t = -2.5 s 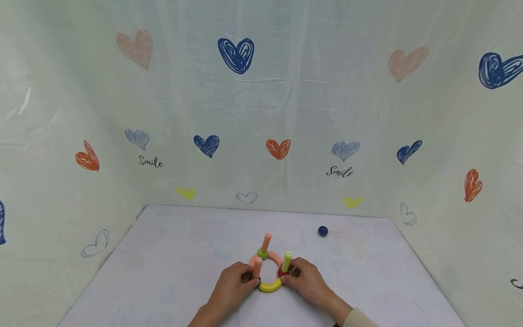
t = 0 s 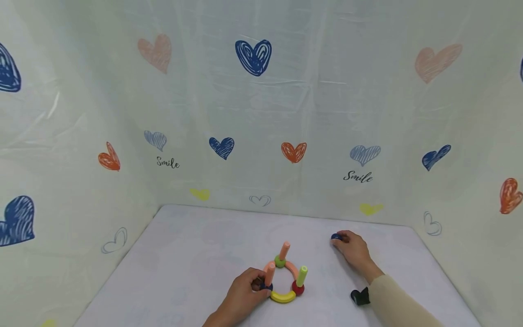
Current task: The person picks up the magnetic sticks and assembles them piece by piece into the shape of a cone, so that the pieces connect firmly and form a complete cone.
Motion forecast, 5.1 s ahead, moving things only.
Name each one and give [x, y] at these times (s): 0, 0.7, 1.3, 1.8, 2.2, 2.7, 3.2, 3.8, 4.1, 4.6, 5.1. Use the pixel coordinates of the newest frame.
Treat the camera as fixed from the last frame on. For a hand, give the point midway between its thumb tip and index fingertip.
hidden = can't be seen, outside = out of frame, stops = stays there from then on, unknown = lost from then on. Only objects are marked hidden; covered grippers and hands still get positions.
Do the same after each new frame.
dark blue magnetic ball: [336, 238] [324, 231] [293, 234] [289, 240] [286, 241] [283, 245] [280, 251] stops
left hand: [268, 290] [268, 289] [270, 286] [269, 285] [269, 283] [271, 281] [271, 280] [271, 281] [271, 281] [271, 279] [277, 255]
right hand: [335, 239] [322, 232] [290, 238] [285, 242] [283, 245] [279, 251] [276, 255] [277, 257] [277, 257] [281, 253] [304, 264]

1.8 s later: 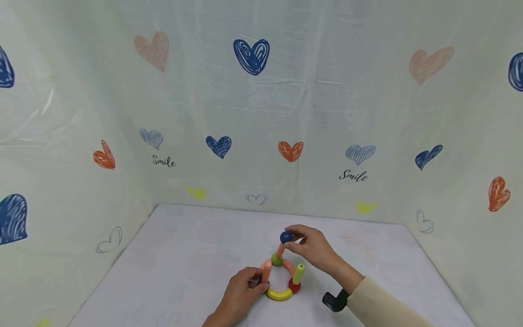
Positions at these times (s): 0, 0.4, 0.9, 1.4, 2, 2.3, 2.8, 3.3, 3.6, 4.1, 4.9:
dark blue magnetic ball: [286, 238] [283, 239] [280, 244] [277, 249] [278, 250] [278, 250] [277, 250] [277, 250] [277, 250] [280, 251] [282, 252]
left hand: [266, 283] [266, 281] [268, 279] [268, 278] [268, 279] [268, 279] [268, 277] [274, 253] [278, 251] [281, 255] [283, 254]
right hand: [282, 240] [280, 243] [276, 249] [273, 254] [274, 255] [274, 255] [278, 251] [301, 261] [297, 276] [288, 274] [285, 271]

